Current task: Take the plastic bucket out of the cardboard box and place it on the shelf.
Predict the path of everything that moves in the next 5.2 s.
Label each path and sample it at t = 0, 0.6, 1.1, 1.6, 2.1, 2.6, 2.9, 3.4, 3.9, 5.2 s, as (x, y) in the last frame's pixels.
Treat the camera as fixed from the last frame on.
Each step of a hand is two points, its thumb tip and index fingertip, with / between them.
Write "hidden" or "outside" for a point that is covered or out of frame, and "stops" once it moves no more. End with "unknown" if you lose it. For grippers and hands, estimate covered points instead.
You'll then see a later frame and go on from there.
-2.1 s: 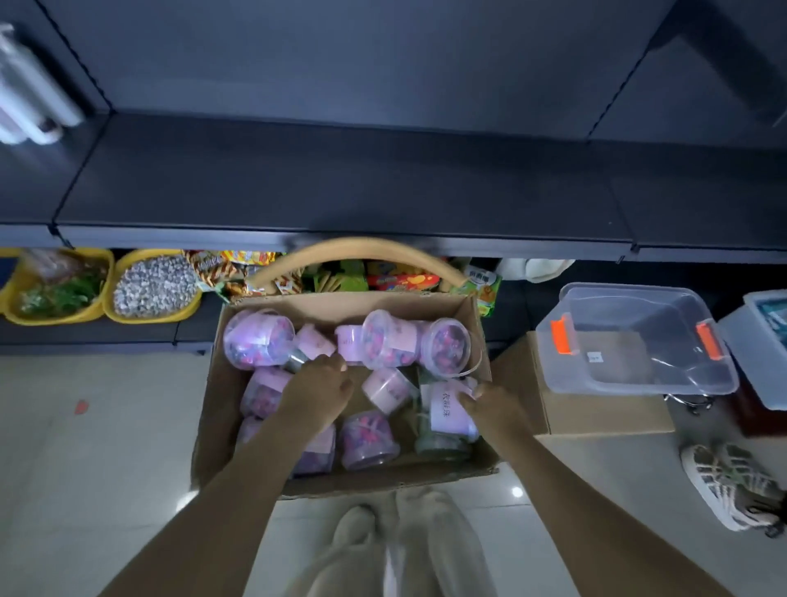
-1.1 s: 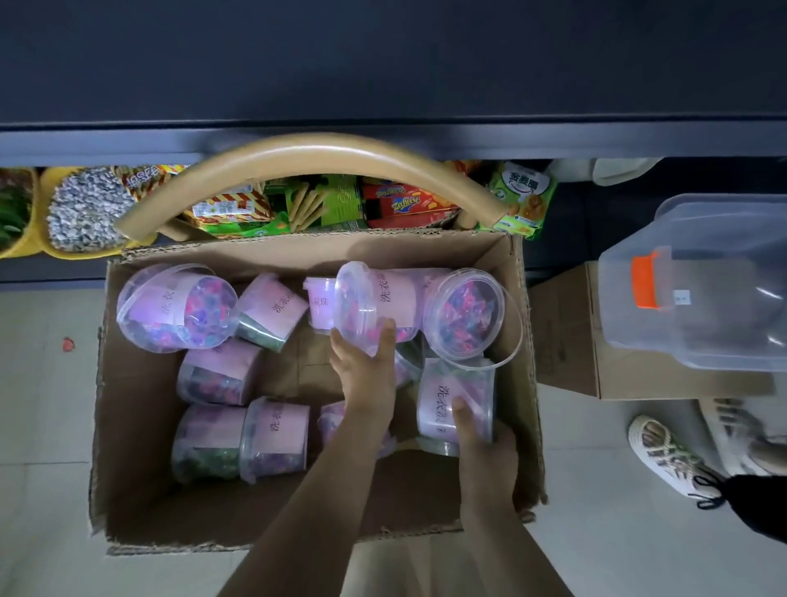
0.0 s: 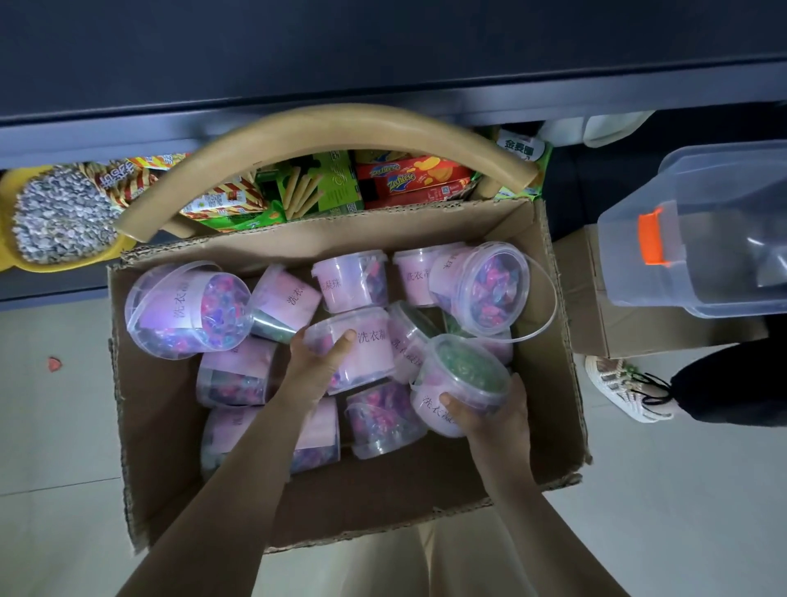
clear bucket of pink and blue pods with pink label: (350, 348) (301, 388) hidden hidden hidden hidden hidden hidden hidden hidden
clear bucket of green pods with pink label: (459, 385) (444, 399) hidden hidden hidden hidden hidden hidden hidden hidden
left hand: (361, 326)/(332, 326) (279, 365)/(270, 320) unknown
right hand: (439, 397)/(486, 365) (462, 378)/(481, 350) unknown

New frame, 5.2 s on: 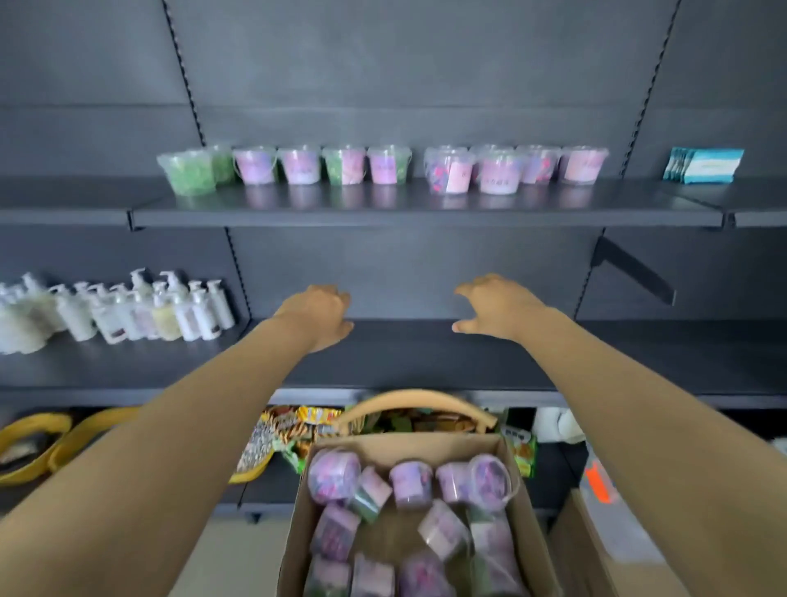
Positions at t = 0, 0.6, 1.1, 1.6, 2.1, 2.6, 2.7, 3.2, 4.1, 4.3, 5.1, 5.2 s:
clear bucket of pink and blue pods with pink label: (373, 579) (373, 579) (373, 579) (374, 588) (372, 593) (400, 535) (404, 535) (401, 538) (372, 469) (366, 402) (275, 273) (258, 263)
clear bucket of green pods with pink label: (443, 529) (443, 529) (443, 529) (444, 533) (448, 539) (462, 549) (460, 550) (453, 547) (439, 452) (437, 384) (386, 242) (368, 231)
left hand: (350, 325)/(341, 308) (381, 479)/(372, 479) (389, 547)/(379, 554) (369, 552)/(371, 545) (369, 556)/(360, 552) (397, 517)/(397, 506) (401, 516)/(396, 508) (405, 522)/(375, 528) (379, 454)/(364, 455) (376, 405)/(348, 383) (286, 271)/(233, 238) (264, 257)/(216, 227)
right hand: (451, 328)/(460, 298) (453, 490)/(458, 476) (444, 535)/(453, 551) (430, 529)/(455, 551) (441, 532)/(462, 551) (452, 551)/(472, 561) (450, 552)/(471, 561) (443, 547)/(465, 552) (434, 451)/(447, 447) (434, 401)/(444, 382) (384, 269)/(400, 228) (358, 255)/(376, 215)

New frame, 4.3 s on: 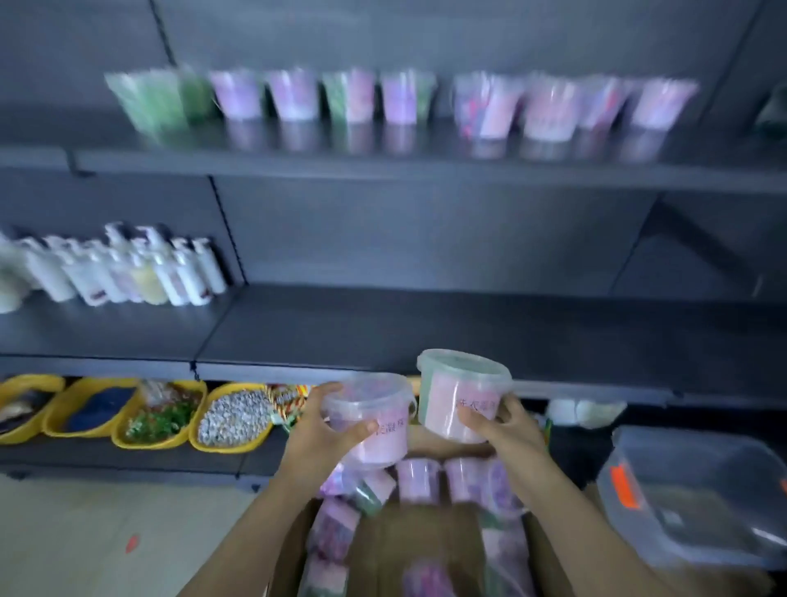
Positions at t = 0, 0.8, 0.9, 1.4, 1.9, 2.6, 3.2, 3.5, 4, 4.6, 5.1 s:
clear bucket of pink and blue pods with pink label: (370, 420) (236, 266) (217, 248) (69, 102) (100, 110) (161, 109) (427, 164) (559, 165) (626, 139) (628, 122) (592, 142)
clear bucket of green pods with pink label: (462, 395) (410, 212) (381, 193) (204, 93) (214, 105) stops
left hand: (383, 427)/(348, 391) (235, 265)/(142, 200) (200, 236)/(118, 177) (9, 61)/outside (58, 78)/(31, 57) (120, 74)/(88, 47) (435, 141)/(399, 64) (624, 142)/(595, 53) (672, 107)/(656, 61) (655, 75)/(650, 56) (603, 92)/(584, 87)
right hand: (458, 418)/(471, 392) (404, 258)/(434, 188) (363, 232)/(393, 164) (182, 104)/(225, 76) (193, 114)/(233, 99) (224, 113)/(249, 117) (460, 113)/(445, 137) (675, 80)/(610, 114) (701, 70)/(683, 91) (695, 60)/(690, 67) (649, 79)/(652, 82)

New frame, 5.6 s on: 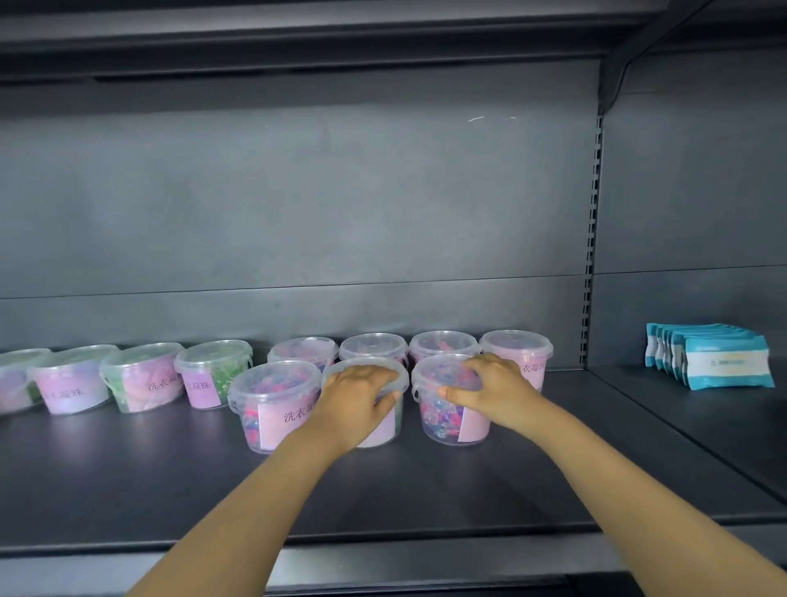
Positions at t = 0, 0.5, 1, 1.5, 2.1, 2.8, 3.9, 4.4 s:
left hand: (400, 390)/(396, 371) (263, 396)/(279, 374) outside unknown
right hand: (437, 390)/(453, 373) (439, 423)/(451, 395) (237, 567)/(291, 479) unknown

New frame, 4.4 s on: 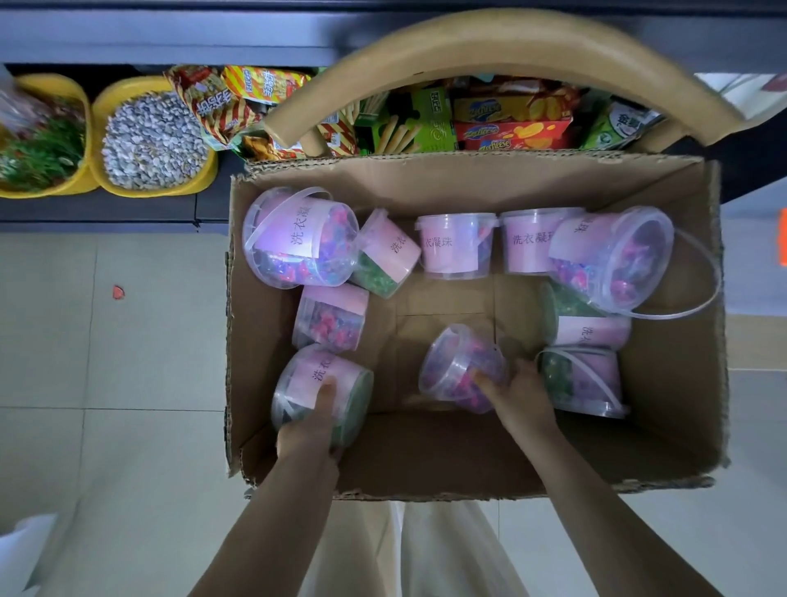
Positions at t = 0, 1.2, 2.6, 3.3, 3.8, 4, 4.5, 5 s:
clear bucket of green pods with pink label: (322, 394) (360, 383) hidden hidden hidden hidden hidden hidden
left hand: (331, 376)/(313, 406) (362, 395)/(364, 394) unknown
right hand: (467, 368)/(497, 367) (483, 340)/(476, 352) unknown

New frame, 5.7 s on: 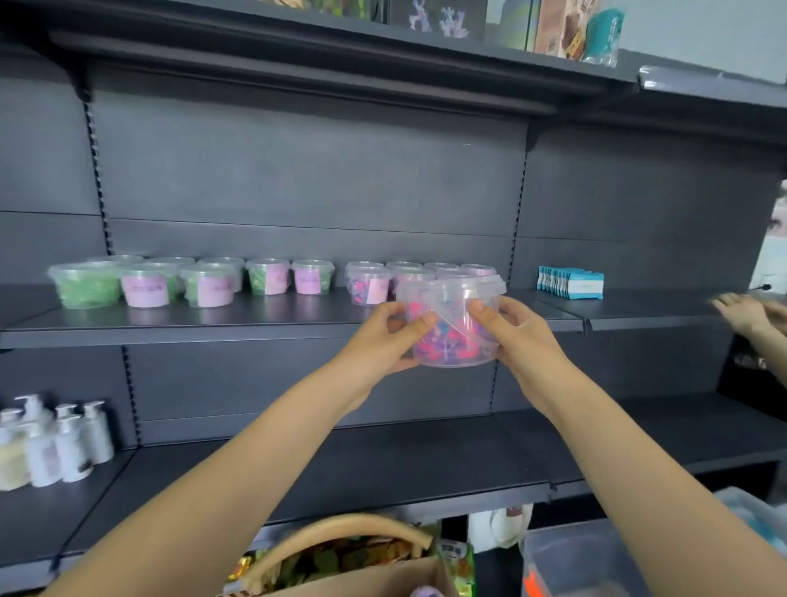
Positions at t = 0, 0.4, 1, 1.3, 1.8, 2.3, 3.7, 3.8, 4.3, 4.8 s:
clear bucket of pink and blue pods: (453, 320) (511, 301) (515, 284) (507, 282) (492, 288) (492, 288) (492, 288) (492, 288) (492, 288) hidden
left hand: (433, 316)/(423, 311) (499, 292)/(483, 285) (512, 276)/(502, 273) (506, 278)/(499, 277) (489, 288)/(484, 300) (496, 301)/(486, 301) (328, 528)/(312, 506) (308, 588)/(291, 562) outside outside
right hand: (468, 298)/(468, 297) (526, 285)/(519, 287) (529, 273)/(527, 272) (519, 274)/(517, 274) (503, 288)/(504, 284) (509, 298)/(509, 293) (451, 491)/(451, 461) (440, 534)/(440, 500) outside outside

